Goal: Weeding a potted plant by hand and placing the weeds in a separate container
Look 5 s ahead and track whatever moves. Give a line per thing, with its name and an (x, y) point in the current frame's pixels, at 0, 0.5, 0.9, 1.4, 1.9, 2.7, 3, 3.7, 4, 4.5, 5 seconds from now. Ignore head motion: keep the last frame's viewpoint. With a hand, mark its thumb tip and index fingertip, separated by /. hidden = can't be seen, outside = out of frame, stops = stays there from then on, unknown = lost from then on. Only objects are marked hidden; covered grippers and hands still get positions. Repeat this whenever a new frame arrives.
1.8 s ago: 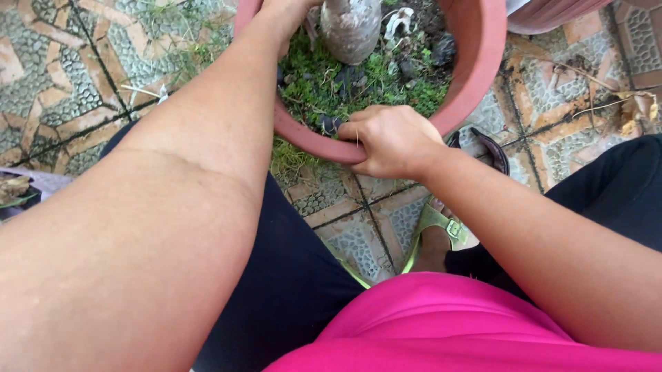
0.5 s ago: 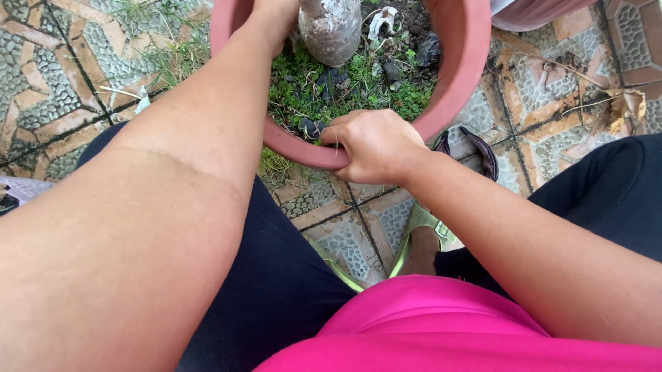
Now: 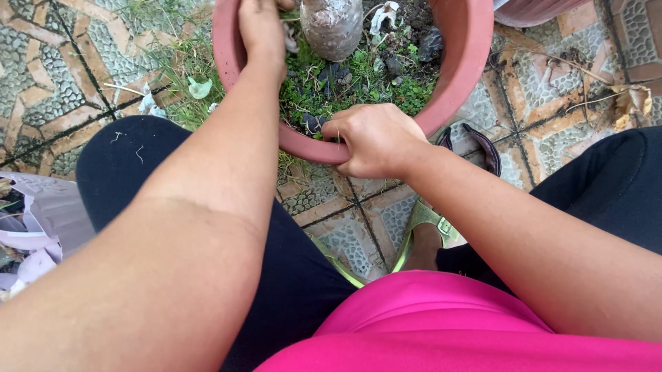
left hand: outside outside/(218, 2) (191, 35)/(164, 38) (305, 59)/(279, 43) (275, 57)/(285, 50) (234, 67)/(206, 64) (320, 102)/(315, 97) (324, 95)/(314, 107) (321, 103)/(319, 110) (287, 107)/(265, 80) (281, 125)/(269, 142)
right hand: (343, 171)/(340, 145) (343, 171)/(337, 146) (345, 168)/(338, 144) (343, 168)/(335, 144) (345, 171)/(338, 151) (345, 173)/(337, 151) (347, 172)/(342, 137) (351, 87)/(351, 85) (388, 60)/(390, 56) (453, 15)/outside (460, 21)/outside

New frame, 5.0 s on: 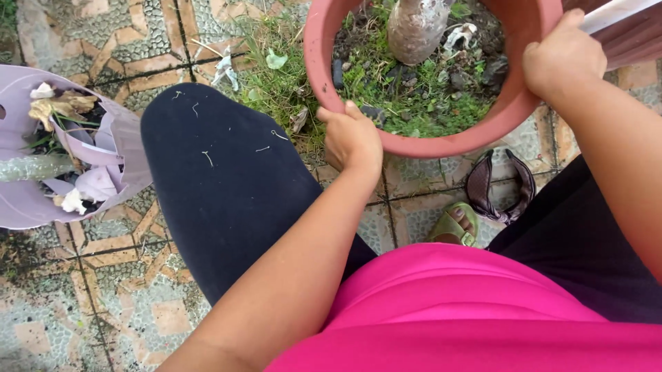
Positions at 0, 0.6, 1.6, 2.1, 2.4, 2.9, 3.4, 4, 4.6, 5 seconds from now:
round terracotta-colored pot with plant: (432, 60) (412, 58) (415, 52) (418, 39) (414, 42) (417, 49) stops
left hand: (349, 102)/(331, 117) (303, 18)/(292, 7) (331, 104)/(284, 84) (319, 56)/(287, 13) (330, 93)/(284, 55) (330, 91)/(284, 53) stops
right hand: (531, 45)/(578, 17) (451, 134)/(448, 141) (515, 80)/(509, 94) (478, 111)/(462, 132) (477, 118)/(489, 156) (435, 68)/(451, 23) (432, 96)/(422, 95) (474, 64)/(481, 53) (438, 71)/(448, 69) (444, 47)/(453, 55)

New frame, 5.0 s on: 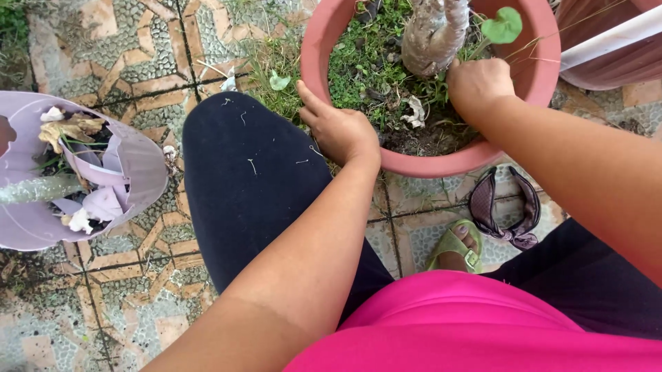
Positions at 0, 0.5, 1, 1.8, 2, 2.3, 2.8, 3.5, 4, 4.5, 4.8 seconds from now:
right hand: (456, 72)/(464, 79) (448, 103)/(446, 86) (481, 88)/(490, 63) (487, 92)/(493, 69) (488, 83)/(494, 60) (482, 83)/(475, 80) (455, 107)/(451, 101) (442, 132)/(431, 120) (407, 127)/(412, 110) (455, 121)/(468, 112) (467, 118)/(472, 114)

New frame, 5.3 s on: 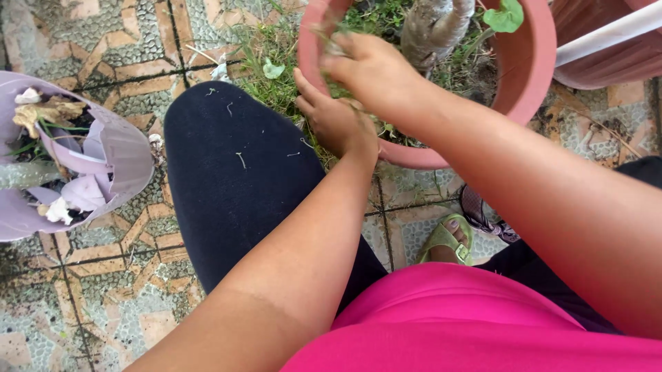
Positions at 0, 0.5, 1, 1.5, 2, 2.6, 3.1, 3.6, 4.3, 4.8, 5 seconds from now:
bundle of pulled weeds: (271, 77) (271, 77) (295, 111) (310, 129) (341, 172) (371, 198) (376, 199) (376, 210) (154, 283) hidden hidden
left hand: (337, 100)/(291, 71) (337, 94)/(289, 70) (260, 105)/(249, 107) (324, 119)/(310, 96) (310, 118)/(302, 134) (360, 148)/(339, 139) (317, 165)/(294, 177) (364, 158)/(343, 178) (235, 191)/(231, 218) unknown
right hand: (326, 63)/(328, 54) (371, 100)/(362, 88) (373, 151)/(367, 129) (379, 152)/(375, 126) (417, 203)/(410, 197) (419, 200)/(405, 171) (421, 180)/(419, 177) (372, 171)/(359, 183) (277, 209)/(269, 223) unknown

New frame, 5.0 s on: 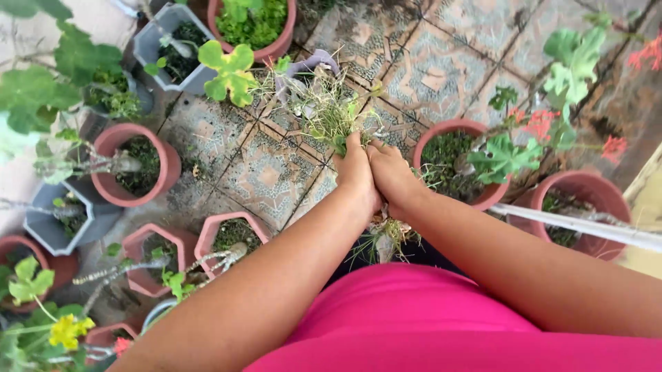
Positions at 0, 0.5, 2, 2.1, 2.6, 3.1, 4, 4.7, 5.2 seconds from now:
bundle of pulled weeds: (346, 126) (285, 141) outside outside outside outside outside outside outside
left hand: (352, 132)/(341, 146) (284, 160)/(297, 166) outside outside outside outside outside outside outside
right hand: (369, 148)/(366, 142) (314, 158)/(309, 155) outside outside outside outside outside outside outside

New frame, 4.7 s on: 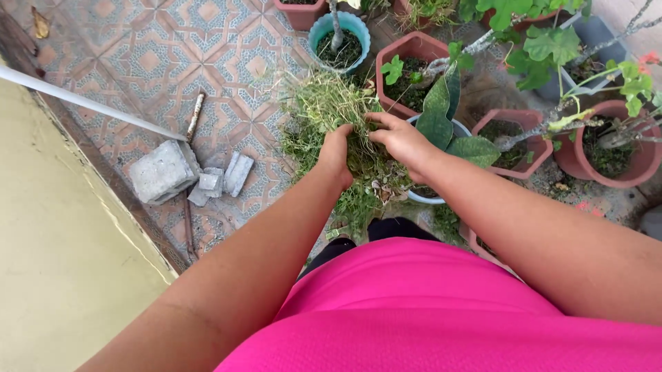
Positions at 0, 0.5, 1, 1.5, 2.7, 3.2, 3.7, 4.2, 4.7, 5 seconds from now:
bundle of pulled weeds: (352, 129) (345, 110) (338, 141) stops
left hand: (350, 124)/(355, 127) (346, 93)/(343, 98) (332, 82)/(339, 97) (338, 103)/(346, 108) (435, 194)/(439, 187) (505, 275)/(498, 274) (543, 291)/(537, 296) (472, 233)/(484, 237) (465, 215)/(464, 226) (479, 222)/(470, 232)
right hand: (371, 136)/(363, 118) (365, 97)/(356, 85) (360, 84)/(363, 94) (348, 107)/(348, 107) (467, 221)/(463, 213) (547, 294)/(537, 304) (571, 321)/(562, 322) (518, 267)/(516, 255) (501, 231)/(488, 230) (507, 235)/(494, 236)

